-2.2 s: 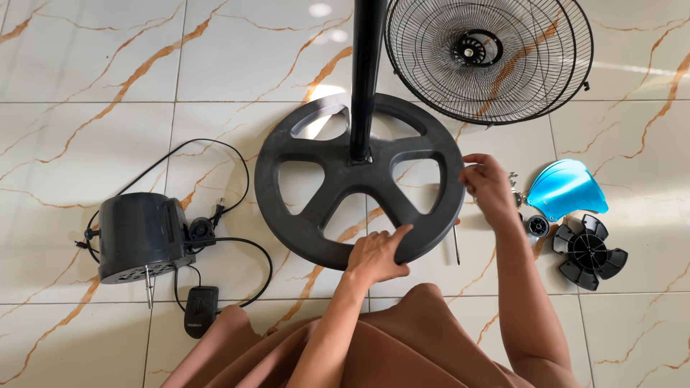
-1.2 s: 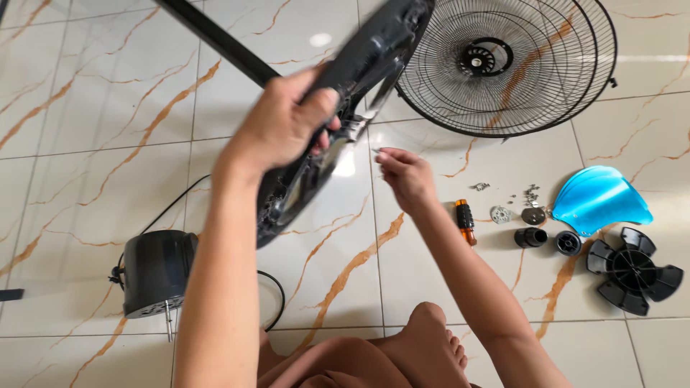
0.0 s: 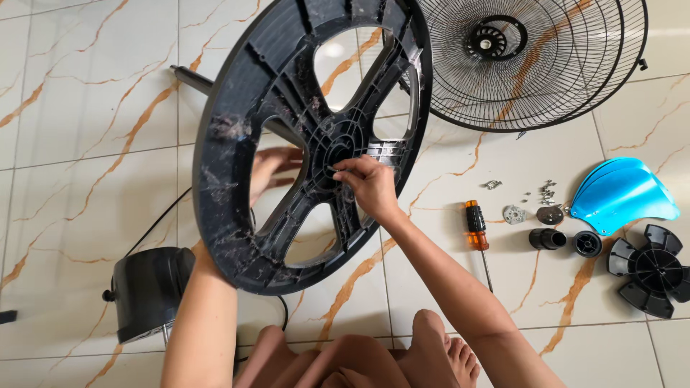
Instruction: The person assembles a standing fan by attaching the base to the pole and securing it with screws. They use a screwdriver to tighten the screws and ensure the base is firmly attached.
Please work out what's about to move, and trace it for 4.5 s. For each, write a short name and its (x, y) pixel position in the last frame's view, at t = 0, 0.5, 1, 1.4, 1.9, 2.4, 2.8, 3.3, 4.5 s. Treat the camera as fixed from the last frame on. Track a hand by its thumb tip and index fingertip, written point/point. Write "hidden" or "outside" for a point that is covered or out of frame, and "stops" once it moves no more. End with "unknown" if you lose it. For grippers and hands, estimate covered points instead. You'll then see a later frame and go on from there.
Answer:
black fan base with pole: (321, 140) (318, 143) (325, 144) (323, 144) (331, 151) (352, 160) (369, 192) (363, 204) (367, 208)
left hand: (289, 160)/(300, 151) (298, 169)/(310, 169) (308, 168)/(317, 170) (318, 164)/(324, 165) (319, 165)/(322, 159) (333, 161)/(339, 154) (333, 182)/(335, 173) (348, 212)/(349, 205) (355, 224)/(357, 220)
right hand: (337, 174)/(338, 165) (332, 177)/(330, 168) (333, 176)/(335, 168) (343, 176)/(336, 165) (224, 70)/(325, 103) (344, 43)/(362, 84) (492, 209)/(469, 196) (448, 253)/(463, 270) (368, 219)/(369, 215)

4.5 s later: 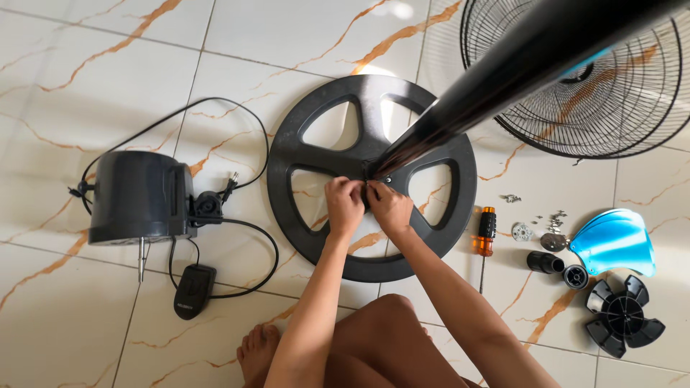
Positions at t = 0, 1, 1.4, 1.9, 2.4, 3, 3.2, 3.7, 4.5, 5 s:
black fan base with pole: (372, 175) (382, 193) (381, 197) (379, 208) (377, 208) stops
small silver nut: hidden (393, 190) (403, 197) (401, 202) (400, 207) (399, 209) (397, 209) (395, 211) stops
left hand: (354, 186)/(357, 183) (387, 196)/(388, 199) (386, 203)/(384, 205) (393, 216)/(389, 213) (395, 211)/(393, 212) (396, 210)/(394, 214) (396, 211)/(392, 212) (393, 215)/(389, 215) stops
right hand: (370, 186)/(371, 182) (400, 194)/(401, 186) (417, 205)/(414, 200) (416, 206)/(424, 198) (405, 203)/(419, 198) (400, 210)/(403, 204) (401, 212)/(402, 204) (399, 213)/(394, 209) (397, 215)/(395, 211) (393, 213)/(395, 209)

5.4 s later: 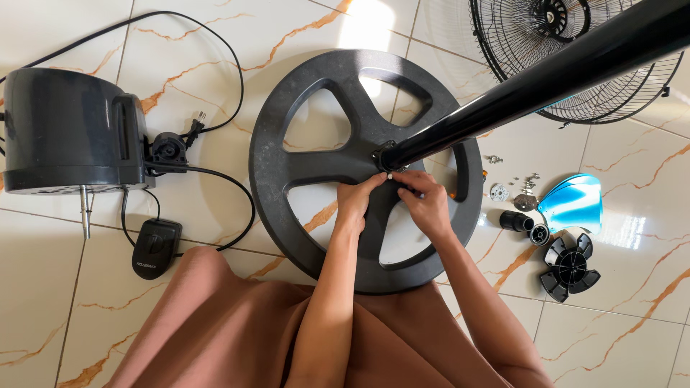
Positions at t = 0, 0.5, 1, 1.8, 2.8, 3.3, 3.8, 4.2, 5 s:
black fan base with pole: (367, 168) (372, 170) (374, 169) (374, 169) (370, 170) (371, 168) (366, 150) (354, 122) (371, 132)
small silver nut: (389, 176) (396, 175) (395, 176) (397, 175) hidden hidden (382, 147) stops
left hand: (383, 176)/(376, 174) (371, 164)/(374, 169) (371, 163)/(372, 173) (372, 161)/(375, 174) (377, 167)/(370, 172) (382, 172)/(377, 172) (364, 151)/(350, 145) (346, 127)/(337, 130) (496, 182)/(493, 174)
right hand: (402, 192)/(396, 176) (399, 214)/(391, 191) (403, 209)/(402, 184) (403, 203)/(399, 183) (393, 177)/(400, 173) (395, 177)/(395, 172) (430, 169)/(429, 162) (502, 172)/(501, 165) (506, 181)/(506, 175)

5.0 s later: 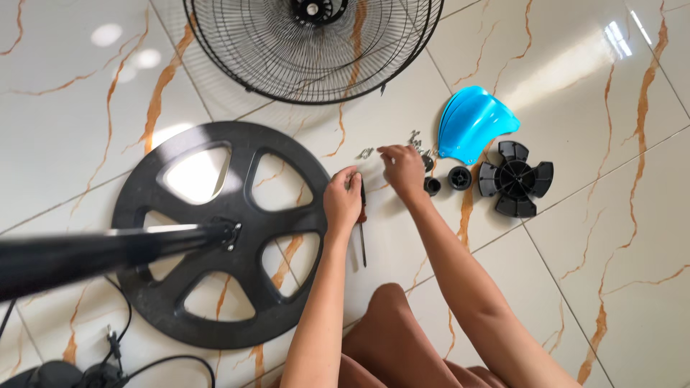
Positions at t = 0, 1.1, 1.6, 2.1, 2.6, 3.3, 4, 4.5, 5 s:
black fan base with pole: (223, 234) (223, 234) (223, 234) (228, 231) (167, 279) (109, 293) (45, 260) (91, 253) (120, 249)
small silver screw: hidden (270, 209) (303, 229) (315, 206) (371, 165) (282, 207) (175, 211) (206, 220) (200, 233)
left hand: (357, 174)/(355, 167) (217, 252)/(220, 248) (276, 261)/(230, 254) (330, 283)/(306, 263) (294, 320)/(255, 274) (175, 361)/(158, 279) outside outside outside/(26, 267)
right hand: (384, 155)/(379, 151) (281, 212)/(274, 206) (315, 230)/(308, 230) (333, 207)/(319, 205) (367, 170)/(374, 158) (289, 207)/(287, 197) (185, 214)/(180, 208) (218, 220)/(216, 214) (201, 231)/(202, 225)

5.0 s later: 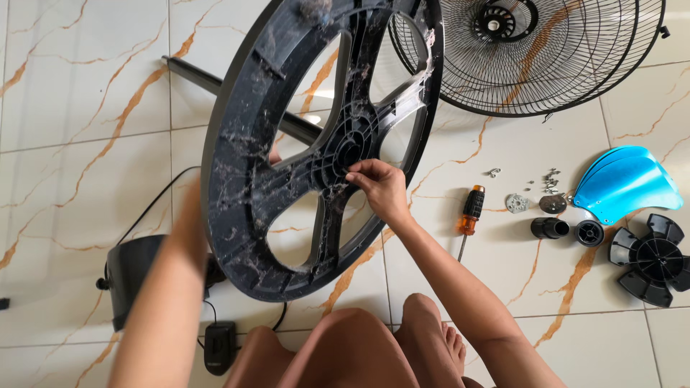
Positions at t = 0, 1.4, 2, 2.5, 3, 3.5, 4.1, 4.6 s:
black fan base with pole: (329, 145) (330, 153) (338, 137) (363, 126) (344, 176) (350, 167) (352, 171) (358, 173)
left hand: (239, 110)/(283, 132) (287, 185)/(306, 182) (326, 158)/(335, 157) (315, 130)/(314, 130) (326, 158)/(320, 145) (332, 165)/(329, 153) (339, 172)/(336, 172) (344, 176)/(342, 175)
right hand: (350, 173)/(350, 170) (350, 183)/(349, 176) (262, 148)/(197, 159) (320, 191)/(302, 192) (418, 236)/(416, 237) (409, 267)/(400, 230) (487, 199)/(489, 189) (515, 171)/(517, 173)

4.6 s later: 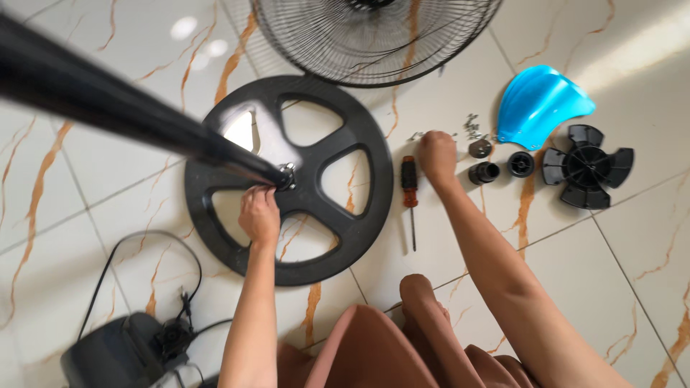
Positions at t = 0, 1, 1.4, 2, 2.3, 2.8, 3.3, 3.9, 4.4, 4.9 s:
black fan base with pole: (289, 180) (271, 184) (295, 183) (286, 205) (288, 202) (286, 213) stops
small silver nut: hidden (273, 182) (271, 193) (267, 211) (260, 212) (261, 220) (261, 214) hidden hidden hidden
left hand: (272, 188)/(270, 188) (261, 189)/(262, 188) (307, 214)/(309, 212) (306, 217)/(307, 214) (310, 221)/(317, 214) (293, 230)/(313, 223) (291, 229)/(309, 206) (288, 225)/(313, 201) (286, 222)/(308, 214) (290, 219)/(305, 248)
right hand: (425, 136)/(428, 138) (281, 186)/(282, 185) (276, 192)/(288, 194) (271, 210)/(274, 205) (264, 212)/(268, 206) (283, 214)/(278, 210) (277, 222)/(260, 214) (277, 220)/(261, 211) (274, 214)/(269, 210) (271, 210)/(270, 207)

